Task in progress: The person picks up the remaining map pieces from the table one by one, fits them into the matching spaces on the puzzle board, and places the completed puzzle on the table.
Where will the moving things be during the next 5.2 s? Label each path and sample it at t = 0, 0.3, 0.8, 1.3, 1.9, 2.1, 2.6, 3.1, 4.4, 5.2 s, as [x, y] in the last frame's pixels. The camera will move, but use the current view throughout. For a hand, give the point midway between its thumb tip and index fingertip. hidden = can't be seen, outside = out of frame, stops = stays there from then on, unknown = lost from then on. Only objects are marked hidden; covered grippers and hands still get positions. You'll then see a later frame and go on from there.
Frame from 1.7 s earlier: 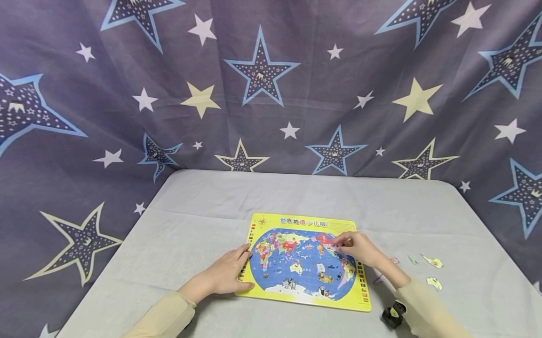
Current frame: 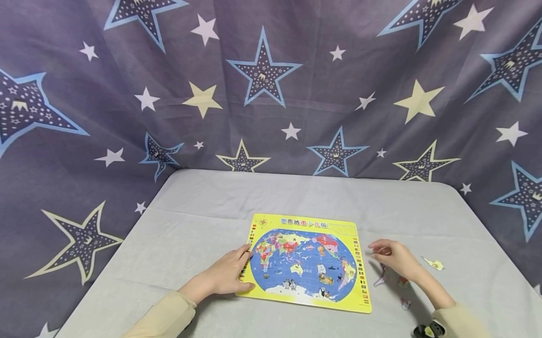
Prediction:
right hand: [364, 251] [372, 251] [386, 252] [397, 254] [405, 258] [406, 258] [407, 261] [407, 261] stops

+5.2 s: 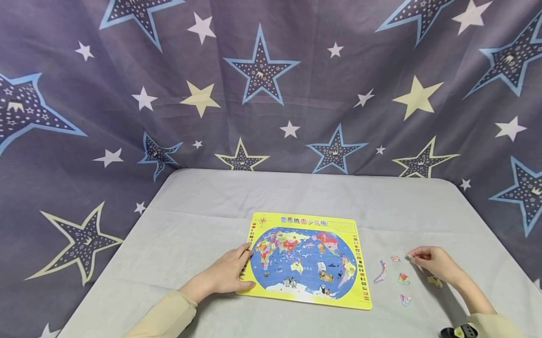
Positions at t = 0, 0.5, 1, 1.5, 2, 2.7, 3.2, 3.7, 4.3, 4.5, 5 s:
small green map piece: [409, 257] [397, 251] [378, 247] [359, 244] [346, 244] [336, 250] stops
right hand: [403, 257] [391, 251] [371, 248] [353, 245] [340, 246] [331, 248] [330, 249] stops

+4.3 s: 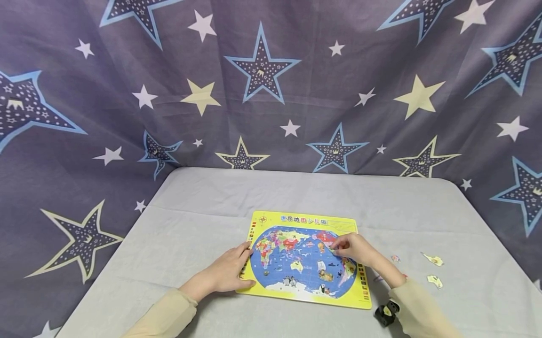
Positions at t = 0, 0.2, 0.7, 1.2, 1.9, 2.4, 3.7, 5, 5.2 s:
right hand: [327, 249] [327, 251] [327, 250] [327, 249] [327, 248] [328, 249] [349, 247] [384, 252] [385, 254]

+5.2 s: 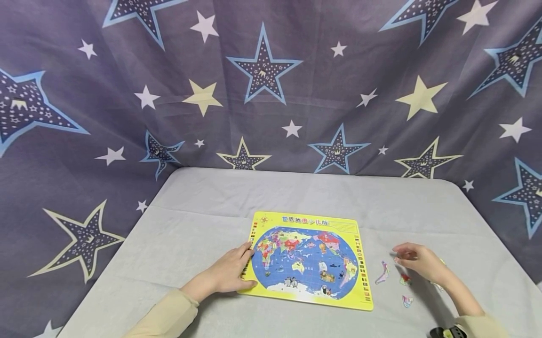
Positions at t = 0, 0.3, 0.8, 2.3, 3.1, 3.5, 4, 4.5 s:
small pink map piece: [396, 260] [396, 260] [397, 259] [397, 260] [393, 256] [384, 254] [372, 252] [361, 252]
right hand: [387, 255] [390, 258] [392, 259] [390, 260] [387, 254] [378, 251] [366, 250] [355, 250]

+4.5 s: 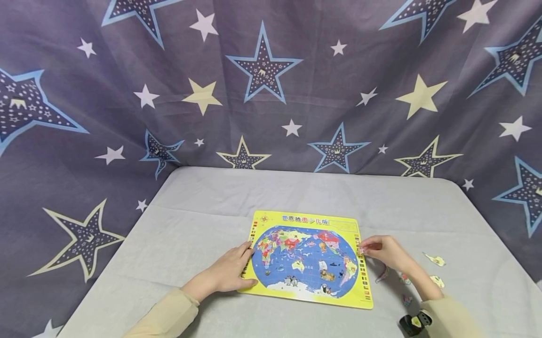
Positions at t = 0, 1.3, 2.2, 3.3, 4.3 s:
small pink map piece: [361, 251] [347, 258] stops
right hand: [355, 249] [342, 255] stops

